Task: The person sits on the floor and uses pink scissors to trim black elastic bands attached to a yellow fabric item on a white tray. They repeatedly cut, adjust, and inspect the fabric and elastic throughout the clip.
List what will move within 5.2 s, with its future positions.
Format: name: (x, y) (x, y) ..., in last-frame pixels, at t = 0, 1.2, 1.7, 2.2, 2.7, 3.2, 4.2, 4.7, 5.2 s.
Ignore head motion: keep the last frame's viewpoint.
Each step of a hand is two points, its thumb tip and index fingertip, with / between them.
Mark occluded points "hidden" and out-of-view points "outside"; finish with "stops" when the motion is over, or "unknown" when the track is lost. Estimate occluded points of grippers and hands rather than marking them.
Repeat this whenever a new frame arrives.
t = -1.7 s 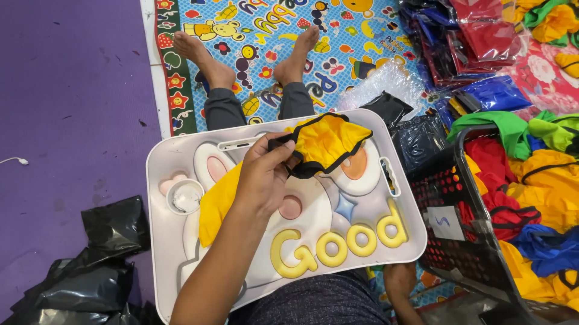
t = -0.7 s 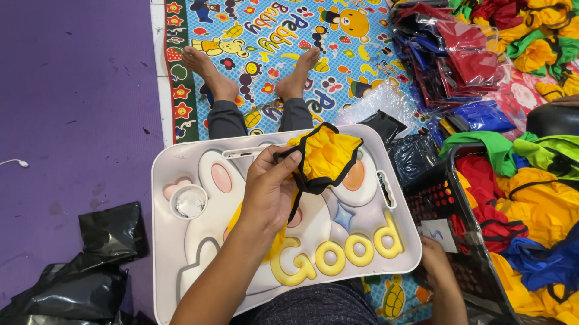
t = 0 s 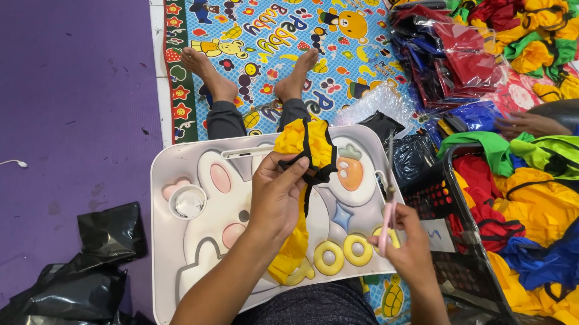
pink-handled scissors: (390, 199) (349, 200) (349, 202) (350, 199) (348, 202) (347, 196) (347, 198) (350, 197) (352, 198)
left hand: (302, 162)/(293, 155) (311, 170)/(303, 162) (308, 171)/(303, 160) (311, 171)/(304, 163) (312, 172)/(305, 165) (315, 173)/(308, 167) (312, 167)/(306, 163) stops
right hand: (368, 241)/(386, 210) (357, 234)/(361, 215) (347, 239)/(361, 216) (353, 234)/(363, 216) (341, 239)/(359, 215) (346, 232)/(359, 212) (344, 234)/(359, 215) (352, 235)/(363, 214) (357, 237)/(364, 216)

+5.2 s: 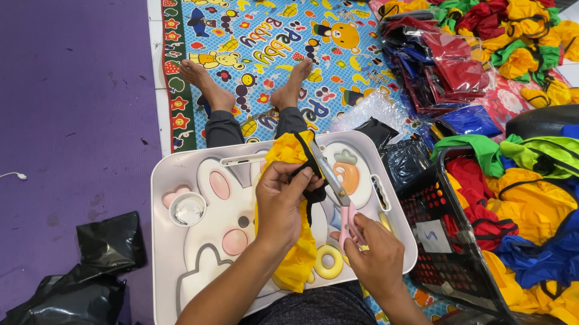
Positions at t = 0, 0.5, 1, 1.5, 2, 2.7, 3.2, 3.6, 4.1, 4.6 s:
pink-handled scissors: (345, 201) (342, 202) (343, 200) (346, 199) (340, 203) (340, 200) (352, 198) (343, 201) (359, 196) (348, 201)
left hand: (307, 173)/(301, 167) (309, 173)/(302, 168) (310, 174)/(302, 168) (309, 174)/(303, 167) (309, 174)/(303, 168) (311, 175)/(304, 169) (311, 174)/(305, 168) (313, 175)/(307, 169) (310, 172)/(303, 156) (305, 168)/(299, 158)
right hand: (351, 240)/(356, 219) (340, 240)/(357, 218) (343, 237)/(358, 214) (352, 235)/(357, 217) (333, 241)/(352, 219) (333, 235)/(353, 215) (351, 235)/(360, 216) (339, 241)/(355, 217) (352, 231)/(362, 215) (334, 237)/(354, 219)

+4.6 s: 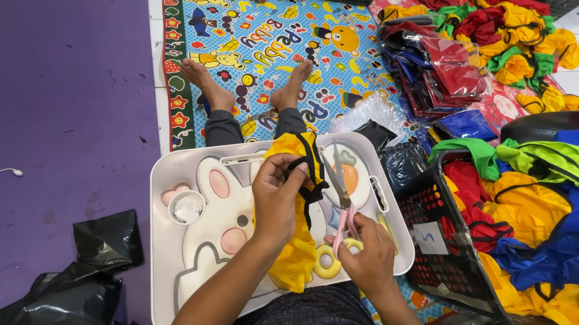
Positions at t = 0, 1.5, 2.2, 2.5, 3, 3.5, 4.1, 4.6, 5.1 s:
pink-handled scissors: (346, 202) (373, 202) (381, 198) (379, 198) (375, 203) (387, 203) (357, 211) stops
left hand: (304, 168)/(298, 158) (311, 176)/(312, 156) (308, 171)/(313, 153) (310, 172)/(314, 154) (310, 173)/(314, 155) (313, 176)/(313, 157) (310, 175)/(308, 156) (308, 173)/(303, 157) (309, 173)/(301, 157)
right hand: (331, 238)/(351, 220) (376, 225)/(392, 213) (396, 225)/(403, 208) (390, 223)/(401, 208) (387, 232)/(393, 214) (388, 240)/(396, 220) (364, 246)/(373, 228) (365, 241)/(371, 224) (365, 240)/(370, 226)

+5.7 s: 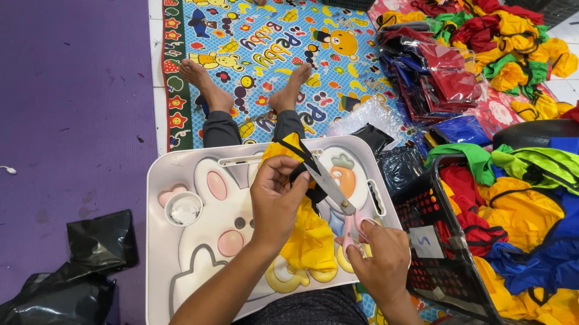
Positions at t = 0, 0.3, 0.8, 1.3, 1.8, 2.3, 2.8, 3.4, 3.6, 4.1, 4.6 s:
pink-handled scissors: (348, 209) (351, 206) (344, 205) (351, 202) (348, 208) (353, 205) (353, 206) (350, 203) (351, 204) (340, 201) (339, 200)
left hand: (307, 177)/(296, 162) (308, 177)/(297, 162) (309, 179)/(299, 165) (308, 178)/(297, 163) (308, 178)/(297, 163) (308, 178)/(296, 161) (307, 176)/(298, 159) (298, 167)/(293, 154) (298, 167)/(288, 152) (302, 173)/(292, 158) (304, 174)/(293, 160)
right hand: (353, 245)/(361, 225) (355, 243)/(364, 224) (346, 244)/(356, 222) (353, 239)/(361, 222) (355, 245)/(361, 223) (360, 236)/(367, 221) (360, 243)/(366, 223) (352, 242)/(357, 224) (348, 243)/(361, 222) (344, 234)/(353, 214) (348, 230)/(352, 215)

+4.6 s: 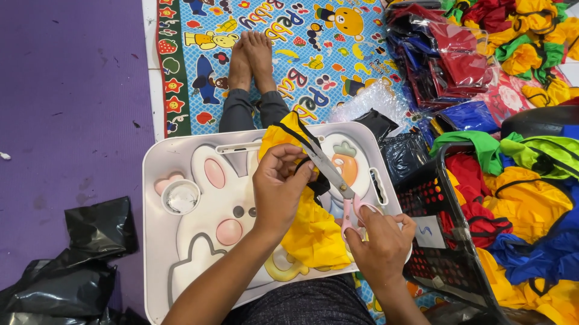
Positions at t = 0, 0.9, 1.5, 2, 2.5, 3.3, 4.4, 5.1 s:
pink-handled scissors: (347, 193) (347, 191) (355, 185) (357, 198) (355, 208) (356, 206) (352, 204) (353, 199)
left hand: (311, 166)/(300, 152) (313, 168)/(303, 151) (309, 168)/(309, 146) (306, 167)/(304, 146) (305, 164)/(304, 146) (311, 167)/(305, 147) (316, 175)/(310, 154) (320, 181)/(304, 155)
right hand: (355, 225)/(360, 210) (353, 224)/(359, 207) (343, 222)/(348, 205) (346, 235)/(355, 219) (362, 237)/(368, 224) (363, 235)/(368, 221) (345, 243)/(365, 219) (360, 234)/(366, 213)

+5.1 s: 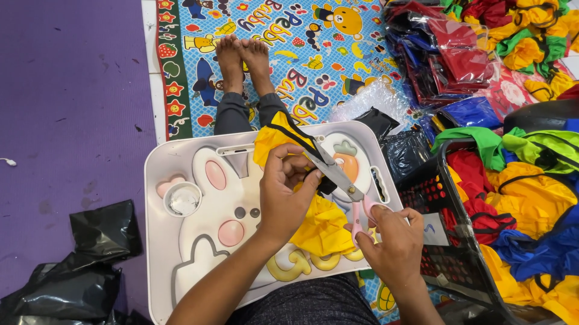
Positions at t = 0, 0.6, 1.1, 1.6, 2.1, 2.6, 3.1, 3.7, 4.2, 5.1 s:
yellow fabric item with black elastic trim: (308, 182) (307, 183) (297, 182) (274, 188) (285, 197) (288, 192) (293, 199) (286, 200) (286, 205) (286, 209)
pink-handled scissors: (356, 196) (358, 198) (378, 193) stops
left hand: (320, 178)/(304, 152) (319, 178)/(298, 151) (302, 160)/(295, 145) (277, 163)/(272, 137) (284, 190)/(303, 161) (282, 147)/(285, 141) (285, 155)/(293, 164) (267, 154)/(277, 163) (278, 167)/(283, 171) (276, 167)/(281, 175)
right hand: (363, 230)/(369, 209) (351, 235)/(370, 212) (383, 227)/(392, 212) (383, 230)/(387, 216) (307, 177)/(310, 166) (310, 156)/(305, 163) (317, 153)/(313, 163) (290, 163)/(287, 159) (289, 165)/(287, 168) (288, 161)/(287, 167)

